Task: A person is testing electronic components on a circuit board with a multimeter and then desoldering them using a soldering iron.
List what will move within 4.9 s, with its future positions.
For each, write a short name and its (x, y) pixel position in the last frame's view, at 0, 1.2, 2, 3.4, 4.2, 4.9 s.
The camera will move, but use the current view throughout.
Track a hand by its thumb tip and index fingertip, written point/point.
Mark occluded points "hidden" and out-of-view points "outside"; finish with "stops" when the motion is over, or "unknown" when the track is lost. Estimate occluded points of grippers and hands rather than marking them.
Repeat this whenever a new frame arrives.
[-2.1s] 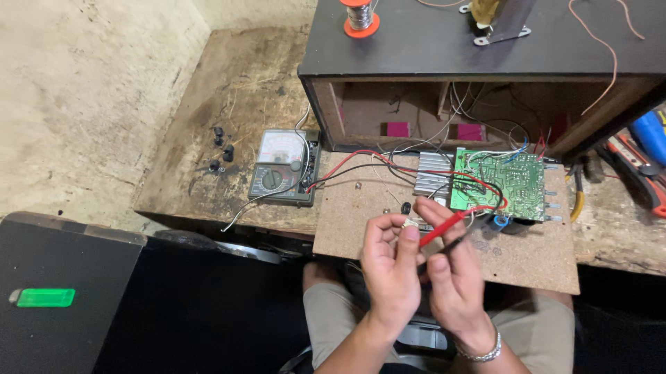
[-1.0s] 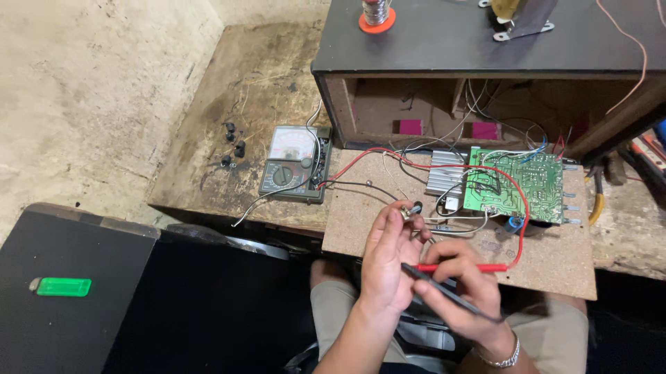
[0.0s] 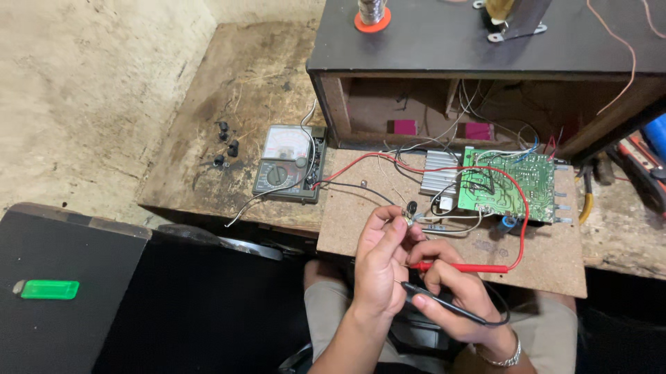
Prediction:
small metal potentiometer: (408, 218) (434, 238) (437, 241) (435, 239) (439, 246) (435, 246)
red multimeter probe: (462, 268) (507, 253) (509, 256) (507, 257) (513, 266) (517, 268)
black multimeter probe: (443, 303) (484, 285) (483, 287) (483, 290) (486, 297) (486, 296)
left hand: (401, 222)/(397, 215) (424, 241)/(427, 226) (426, 241)/(433, 229) (424, 236)/(433, 227) (428, 244)/(436, 234) (441, 254)/(426, 246)
right hand: (417, 297)/(437, 296) (454, 268)/(471, 277) (451, 270)/(474, 279) (444, 268)/(471, 282) (448, 275)/(475, 289) (452, 271)/(475, 284)

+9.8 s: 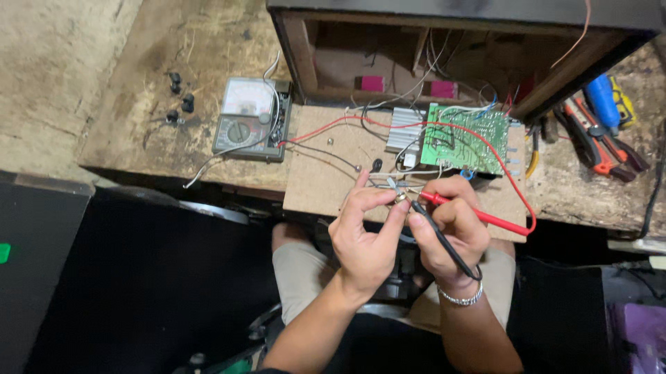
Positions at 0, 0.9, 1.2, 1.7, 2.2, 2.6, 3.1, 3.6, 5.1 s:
red multimeter probe: (476, 213) (481, 214) (482, 217) (483, 220) (484, 223) (491, 219) (479, 217) (480, 216) (477, 222)
black multimeter probe: (442, 239) (447, 240) (448, 243) (448, 245) (450, 249) (463, 250) (456, 252) (458, 251) (450, 252)
left hand: (405, 200)/(393, 199) (407, 201)/(397, 198) (408, 201)/(398, 199) (408, 205)/(398, 203) (408, 208)/(398, 205) (398, 206)/(386, 190) (394, 211)/(400, 192) (396, 210)/(404, 192) (406, 212)/(396, 211)
right hand: (414, 212)/(434, 231) (420, 213)/(441, 230) (421, 215)/(439, 233) (421, 220)/(441, 237) (422, 223)/(442, 238) (435, 229)/(450, 238) (425, 239)/(445, 243) (427, 234)/(446, 243) (425, 230)/(440, 242)

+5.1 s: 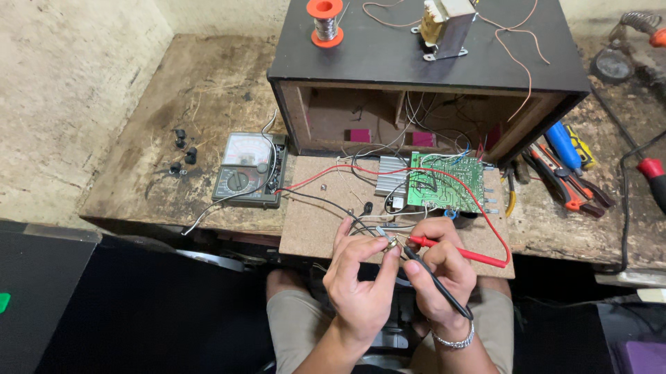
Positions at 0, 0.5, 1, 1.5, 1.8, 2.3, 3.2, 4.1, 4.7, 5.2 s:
small metal potentiometer: (390, 241) (392, 242) (364, 236) (370, 237) (366, 241) (360, 232) (377, 219) (436, 226) (440, 232) (438, 233)
red multimeter probe: (458, 252) (458, 252) (443, 254) (413, 282) (427, 286) hidden hidden hidden hidden hidden
black multimeter probe: (437, 282) (435, 281) (444, 290) (395, 306) (409, 302) hidden hidden hidden hidden hidden
orange and black utility knife: (554, 178) (554, 178) (554, 178) (554, 178) (554, 178) (554, 178) (551, 183) (482, 242) (480, 233) (471, 239)
left hand: (395, 246)/(385, 245) (395, 246)/(385, 245) (368, 245)/(355, 237) (374, 246)/(361, 237) (373, 251)/(358, 240) (364, 236)/(356, 227) (379, 225)/(372, 218) (438, 234)/(431, 221) (441, 240)/(433, 230) (441, 240)/(433, 228)
right hand: (412, 262)/(428, 273) (410, 258)/(427, 271) (417, 280)/(419, 285) (377, 310)/(391, 304) (399, 311)/(403, 298) (496, 316)/(483, 307) (561, 213)/(578, 184) (482, 258)/(480, 231) (475, 238)/(471, 212) (470, 249)/(465, 228)

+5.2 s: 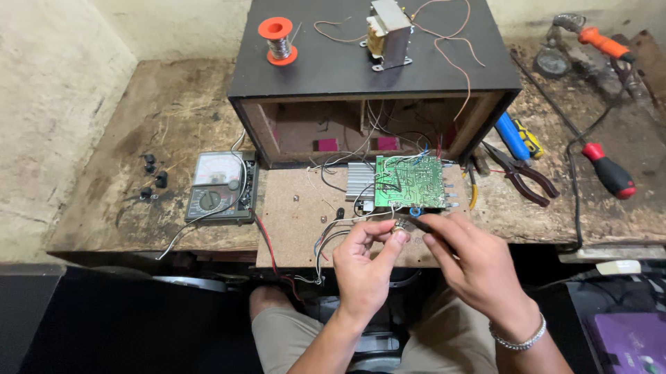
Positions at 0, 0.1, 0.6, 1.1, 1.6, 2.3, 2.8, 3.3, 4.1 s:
small metal potentiometer: (399, 229) (401, 229) (409, 237) (414, 241) stops
left hand: (402, 235)/(394, 224) (402, 235)/(394, 226) (409, 245)/(405, 232) (413, 249)/(410, 235) stops
right hand: (428, 239)/(421, 220) (423, 241)/(417, 224) (434, 239)/(430, 226) (429, 242)/(423, 231) (430, 241)/(426, 228) (427, 241)/(423, 231) (426, 240)/(420, 232) (430, 241)/(423, 235) (430, 244)/(425, 233)

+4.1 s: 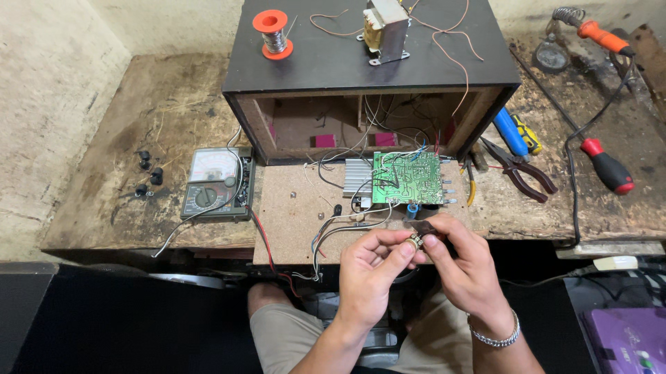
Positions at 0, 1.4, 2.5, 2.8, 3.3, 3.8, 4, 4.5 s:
small metal potentiometer: (414, 241) (400, 232) (372, 237) (388, 248) (382, 251) (377, 254) (419, 246) (510, 212)
orange and black utility knife: (427, 229) (420, 233) (522, 163) (495, 166) (495, 166) (494, 174) (494, 168) (494, 168)
left hand: (410, 249)/(411, 237) (396, 243)/(392, 232) (372, 246)/(367, 238) (388, 253)/(382, 248) (382, 258)/(379, 248) (377, 265)/(372, 250) (416, 259)/(416, 242) (449, 196)/(434, 168)
right hand: (428, 241)/(423, 230) (422, 243)/(416, 229) (517, 154)/(546, 131) (494, 210)/(492, 197) (492, 199)/(490, 186) (499, 190)/(509, 171) (491, 247)/(487, 224) (516, 213)/(511, 206)

